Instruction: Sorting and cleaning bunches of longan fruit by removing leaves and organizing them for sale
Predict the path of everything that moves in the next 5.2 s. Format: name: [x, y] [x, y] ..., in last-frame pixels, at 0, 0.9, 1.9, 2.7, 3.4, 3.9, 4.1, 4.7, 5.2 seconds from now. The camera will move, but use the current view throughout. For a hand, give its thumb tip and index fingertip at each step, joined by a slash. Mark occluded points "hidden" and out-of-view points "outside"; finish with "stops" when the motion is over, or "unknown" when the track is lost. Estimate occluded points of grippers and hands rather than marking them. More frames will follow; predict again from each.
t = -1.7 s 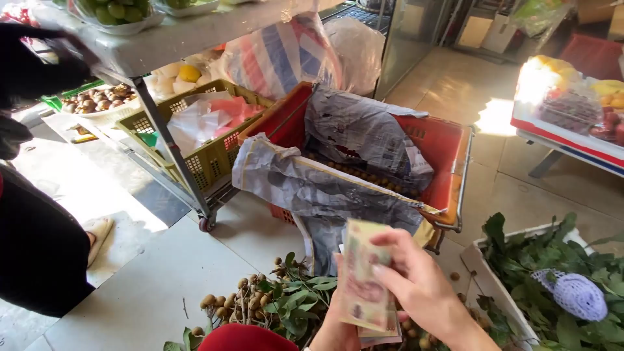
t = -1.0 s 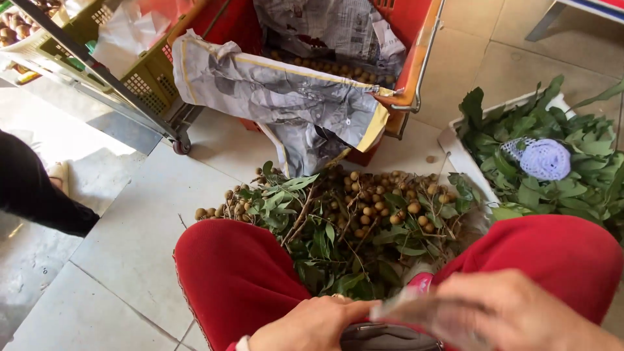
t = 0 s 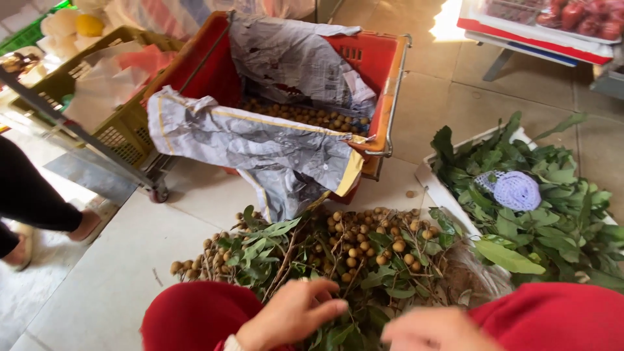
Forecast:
bunch of longan stems: hidden hidden hidden hidden hidden hidden hidden [413, 242] [414, 222]
small longan sprig: hidden [402, 237] [353, 228] [353, 233] [367, 232] [348, 250] [354, 251] hidden hidden
left hand: [348, 304]/[343, 293] [350, 233]/[344, 221] [358, 244]/[354, 255] [364, 256]/[359, 267] [344, 241]/[353, 239] [319, 237]/[318, 238] [326, 228]/[313, 207] [340, 228]/[330, 217] [350, 234]/[345, 227]

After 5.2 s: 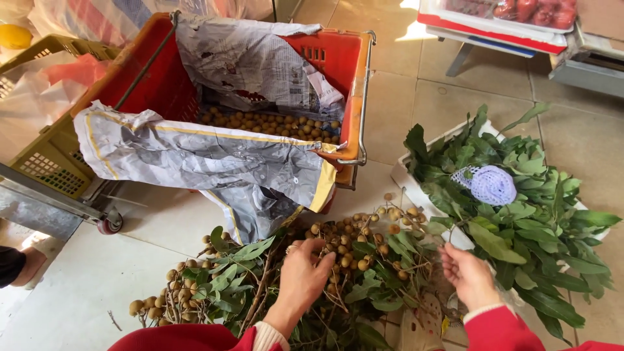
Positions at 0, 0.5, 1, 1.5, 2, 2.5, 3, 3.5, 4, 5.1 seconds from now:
bunch of longan stems: [400, 229] [331, 243] [335, 252] [335, 255] [367, 274] [364, 276] [344, 271] [338, 263] [333, 261] [325, 261]
twig with green leaves: hidden [419, 287] [489, 304] outside hidden hidden hidden hidden hidden hidden
left hand: [333, 254]/[326, 245] [358, 267]/[355, 272] [350, 275]/[347, 280] [346, 278]/[342, 283] [354, 294]/[355, 298] [357, 302]/[356, 306] [349, 302]/[357, 308] [335, 271]/[337, 274] [336, 268]/[339, 271] [325, 267]/[330, 277]
right hand: [446, 248]/[442, 248] [372, 296]/[372, 295] [371, 301]/[377, 300] [465, 294]/[458, 294] [392, 279]/[387, 265] [383, 292]/[396, 298] [368, 278]/[370, 284] [380, 296]/[378, 284] [428, 273]/[427, 265] [407, 284]/[404, 275]

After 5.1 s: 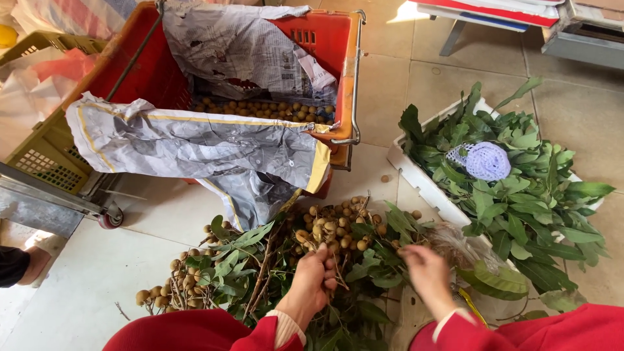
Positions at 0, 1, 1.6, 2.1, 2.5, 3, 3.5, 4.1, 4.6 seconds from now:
bunch of longan stems: [324, 239] [320, 225] [320, 221] [324, 222] [322, 221] [324, 227] [327, 223] [328, 233] [316, 227]
leafy longan branch: hidden hidden hidden [394, 243] [397, 234] [407, 238] [400, 221] [389, 218] [389, 218]
left hand: [323, 245]/[329, 254] [329, 236]/[327, 240] [326, 235]/[318, 241] [334, 236]/[322, 243] [334, 237]/[328, 239] [333, 238]/[325, 243] [337, 242]/[332, 246] [339, 250]/[334, 253] [330, 244]/[323, 249]
right hand: [404, 257]/[401, 249] [432, 230]/[427, 226] [400, 254]/[399, 248] [417, 247]/[429, 248] [448, 232]/[447, 237] [474, 224]/[465, 228] [455, 254]/[447, 253] [396, 242]/[393, 227] [400, 198]/[395, 202]

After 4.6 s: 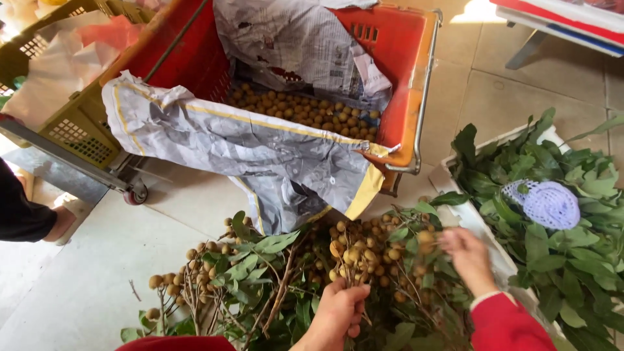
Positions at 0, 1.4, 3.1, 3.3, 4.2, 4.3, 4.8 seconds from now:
right hand: [449, 237]/[441, 239] [400, 350]/[398, 322] unknown

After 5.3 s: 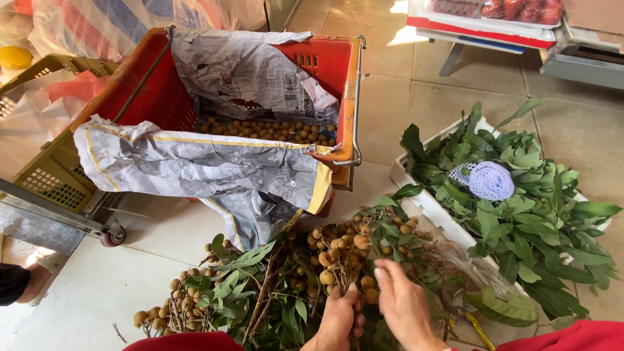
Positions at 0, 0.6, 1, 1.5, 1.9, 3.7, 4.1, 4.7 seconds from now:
bunch of longan stems: [345, 263] [339, 261] [335, 261] [331, 262] [334, 266] hidden [343, 273] [352, 275]
left hand: [350, 286]/[352, 296] [346, 276]/[353, 290] [339, 273]/[344, 279] [341, 276]/[340, 277] [353, 283]/[360, 289] unknown
right hand: [385, 273]/[380, 265] [378, 272]/[367, 263] [367, 304]/[363, 297] [349, 301]/[345, 301] [373, 298]/[367, 311] unknown

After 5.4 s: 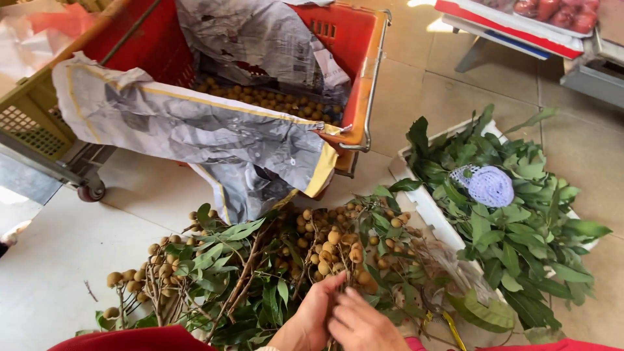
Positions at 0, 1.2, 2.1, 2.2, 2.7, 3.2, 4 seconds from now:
bunch of longan stems: [337, 258] [326, 253] [323, 255] [325, 253] [329, 261] [316, 259] [321, 264]
longan sprig with leaves: hidden hidden hidden hidden hidden [395, 252] [402, 217]
left hand: [348, 273]/[353, 294] [338, 266]/[335, 286] [328, 259]/[358, 268] [327, 259]/[358, 269] [346, 272]/[348, 292] [326, 267]/[320, 288] [344, 279]/[343, 293]
right hand: [319, 345]/[321, 322] [462, 263]/[461, 271] [337, 295]/[340, 291] [342, 287]/[345, 284] [332, 309]/[339, 319] [410, 301]/[432, 305] [456, 252]/[448, 239]

